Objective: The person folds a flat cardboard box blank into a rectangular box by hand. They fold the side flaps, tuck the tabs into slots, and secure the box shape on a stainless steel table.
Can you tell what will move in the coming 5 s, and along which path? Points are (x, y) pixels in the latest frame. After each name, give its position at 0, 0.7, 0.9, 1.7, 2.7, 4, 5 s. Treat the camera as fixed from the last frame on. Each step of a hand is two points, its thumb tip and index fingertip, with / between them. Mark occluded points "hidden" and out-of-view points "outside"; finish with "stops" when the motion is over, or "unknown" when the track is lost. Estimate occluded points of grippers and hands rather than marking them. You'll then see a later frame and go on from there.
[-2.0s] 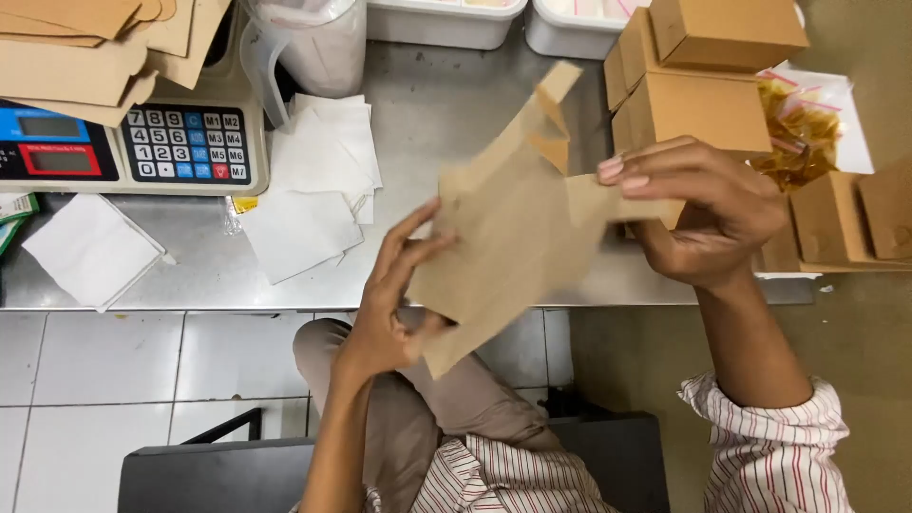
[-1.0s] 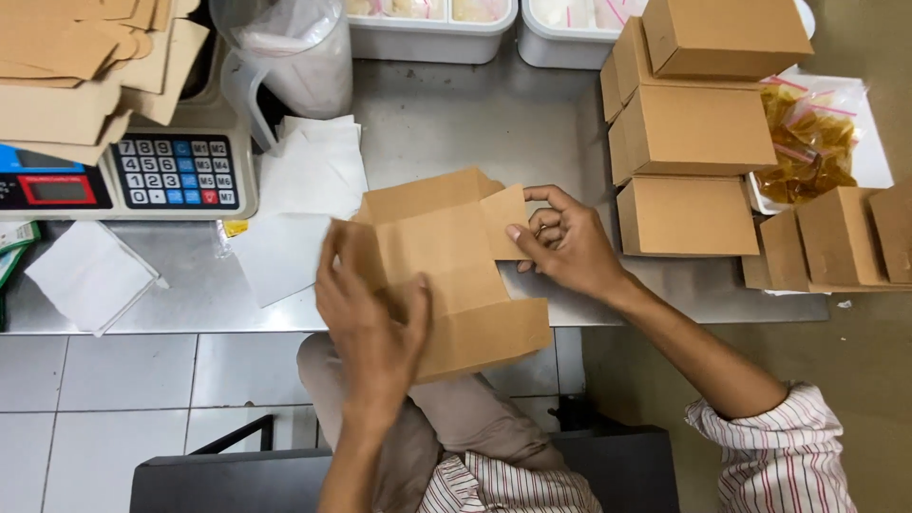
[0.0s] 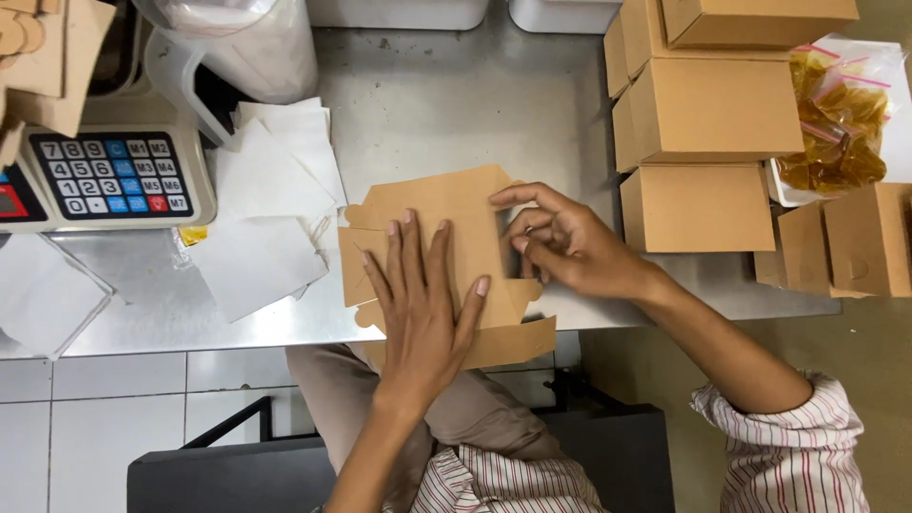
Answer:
brown cardboard box blank: (445, 276) (455, 291) (453, 289) (439, 287) (446, 293) (472, 276) (474, 283)
left hand: (487, 281)/(445, 226) (496, 294)/(491, 234) (498, 300)/(491, 237) (491, 299)/(492, 237) (487, 285)/(480, 219) (458, 299)/(434, 251) (400, 222)/(404, 203)
right hand: (523, 244)/(493, 200) (508, 236)/(491, 205) (512, 215)/(493, 182) (496, 283)/(480, 186) (509, 211)/(458, 183) (507, 190)/(469, 190) (485, 207)/(433, 222)

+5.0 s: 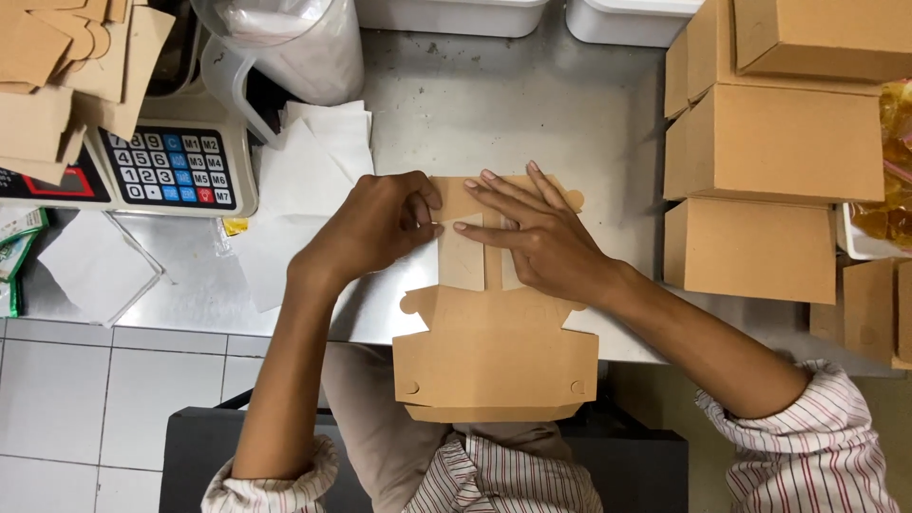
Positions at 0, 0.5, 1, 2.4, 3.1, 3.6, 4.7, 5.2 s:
brown cardboard box blank: (494, 302) (493, 301) (492, 302) (489, 302) (488, 299) (488, 301) (419, 260) (174, 199)
left hand: (426, 234)/(433, 214) (430, 265)/(436, 216) (428, 249)/(433, 215) (428, 258)/(435, 211) (428, 288)/(434, 214) (427, 249)/(433, 209) (281, 246)/(252, 222) (283, 350)/(269, 350)
right hand: (514, 225)/(459, 236) (512, 224)/(461, 233) (512, 224)/(459, 232) (509, 223)/(457, 233) (508, 223)/(457, 231) (512, 212)/(490, 197) (561, 250)/(537, 245) (530, 359)/(506, 353)

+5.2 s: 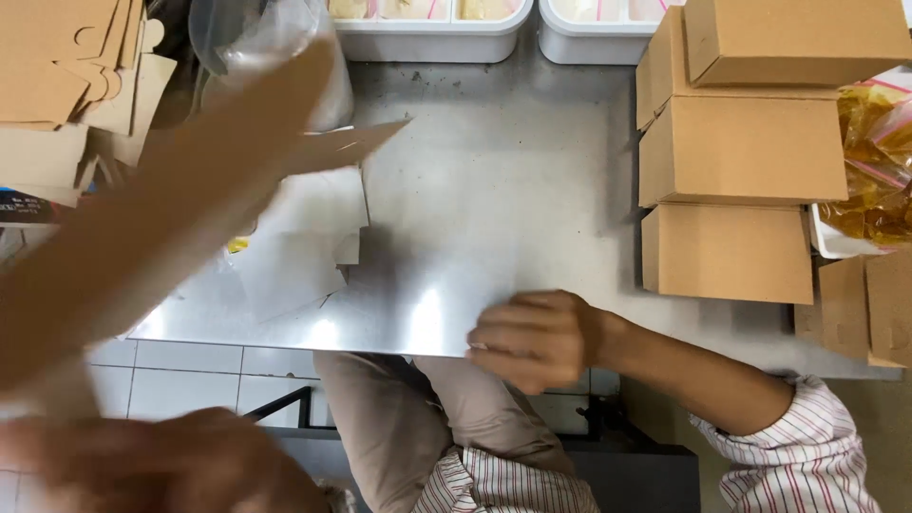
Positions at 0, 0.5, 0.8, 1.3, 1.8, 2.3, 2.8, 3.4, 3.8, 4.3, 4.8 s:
brown cardboard box blank: (164, 214) (380, 257) (367, 258) (365, 257) (370, 260) (370, 262) (368, 262) (385, 261) (389, 266) (383, 269) (389, 264)
left hand: (261, 349)/(249, 349) (465, 336)/(479, 320) (470, 319)/(441, 265) (481, 328)/(458, 264) (456, 320)/(454, 291) (453, 318)/(451, 294) (465, 324)/(440, 260) (514, 309)/(465, 233) (564, 455)/(585, 380) (481, 326)/(453, 254) (489, 335)/(456, 254)
right hand: (495, 358)/(475, 354) (500, 215)/(494, 192) (494, 225)/(477, 202) (473, 263)/(456, 227) (465, 307)/(452, 199) (474, 239)/(464, 181) (492, 212)/(468, 184) (525, 229)/(479, 175) (526, 222)/(480, 179) (521, 205)/(509, 164) (512, 204)/(507, 166)

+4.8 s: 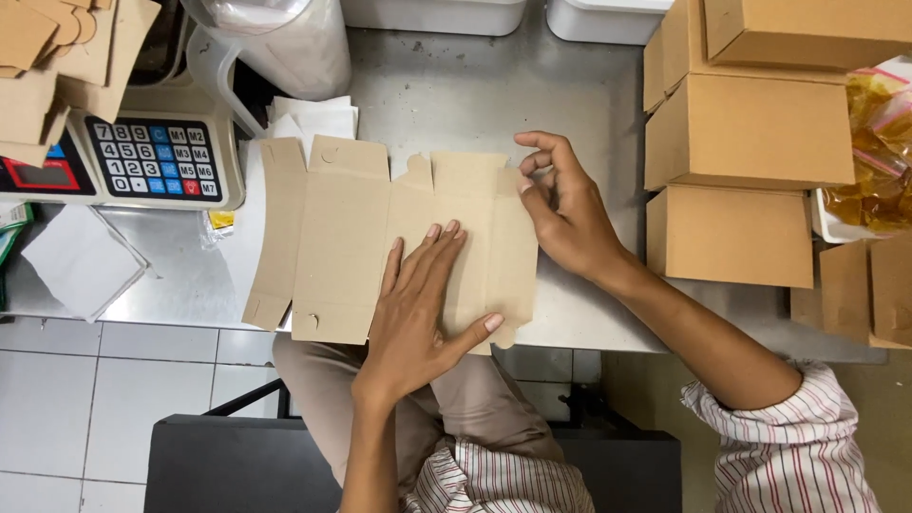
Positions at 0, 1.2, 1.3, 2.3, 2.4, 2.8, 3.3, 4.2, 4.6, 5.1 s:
brown cardboard box blank: (395, 242) (377, 237) (377, 238) (376, 239) (376, 239) (376, 240) (394, 245) (350, 237) (395, 231) (382, 233)
left hand: (500, 316)/(466, 232) (449, 296)/(467, 250) (449, 293)/(465, 248) (448, 294)/(467, 249) (448, 294)/(465, 250) (448, 295)/(435, 224) (508, 349)/(463, 251) (464, 399)/(466, 384) (478, 261)/(470, 217) (472, 276)/(468, 216)
right hand: (523, 182)/(518, 143) (488, 208)/(473, 181) (489, 230)/(454, 191) (490, 201)/(469, 150) (498, 191)/(475, 146) (494, 250)/(443, 210) (523, 267)/(492, 266) (520, 205)/(547, 231) (504, 214)/(520, 164) (492, 226)/(479, 204)

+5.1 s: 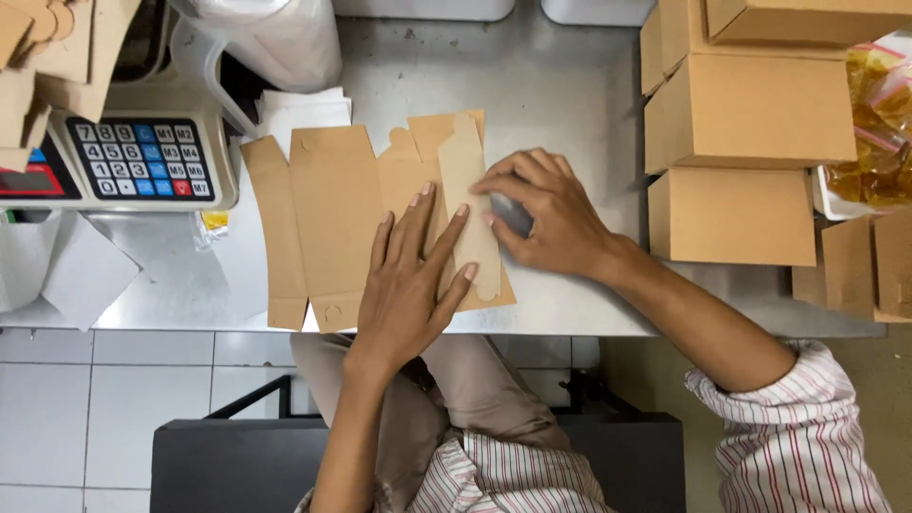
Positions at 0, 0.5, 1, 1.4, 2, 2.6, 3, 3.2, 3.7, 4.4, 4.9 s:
left hand: (475, 268)/(468, 208) (461, 280)/(461, 235) (456, 274)/(458, 230) (456, 274)/(455, 226) (463, 277)/(462, 233) (459, 278)/(459, 235) stops
right hand: (492, 217)/(478, 194) (498, 182)/(486, 148) (463, 271)/(472, 135) (469, 292)/(473, 138) (484, 230)/(479, 131) (470, 295)/(463, 144) (473, 249)/(476, 136) (494, 184)/(486, 132) (486, 237)/(462, 147) (475, 284)/(458, 153) (478, 276)/(460, 149)

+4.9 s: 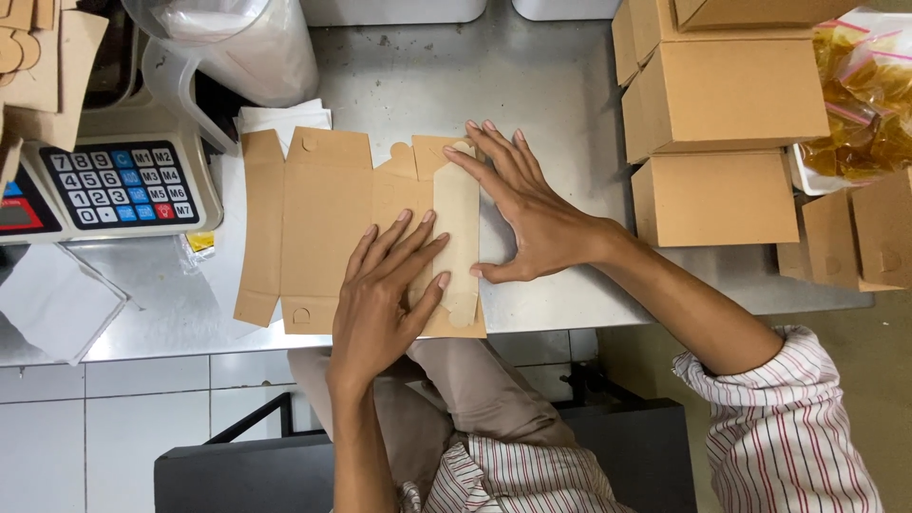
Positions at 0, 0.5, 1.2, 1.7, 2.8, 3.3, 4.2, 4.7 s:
brown cardboard box blank: (366, 231) (366, 232) (375, 243) (454, 317) (472, 174) stops
left hand: (449, 277)/(449, 238) (447, 279)/(435, 223) (419, 336)/(387, 286) (408, 357)/(427, 358) (534, 281)/(495, 224) (534, 277)/(495, 222) (399, 333)/(386, 320) (439, 327)/(443, 306)
right hand: (472, 278)/(444, 153) (481, 228)/(439, 174) (492, 249)/(487, 255) (551, 237)/(558, 247) (537, 274)/(527, 239) (541, 288)/(526, 232) (538, 263)/(527, 227) (537, 274)/(498, 241)

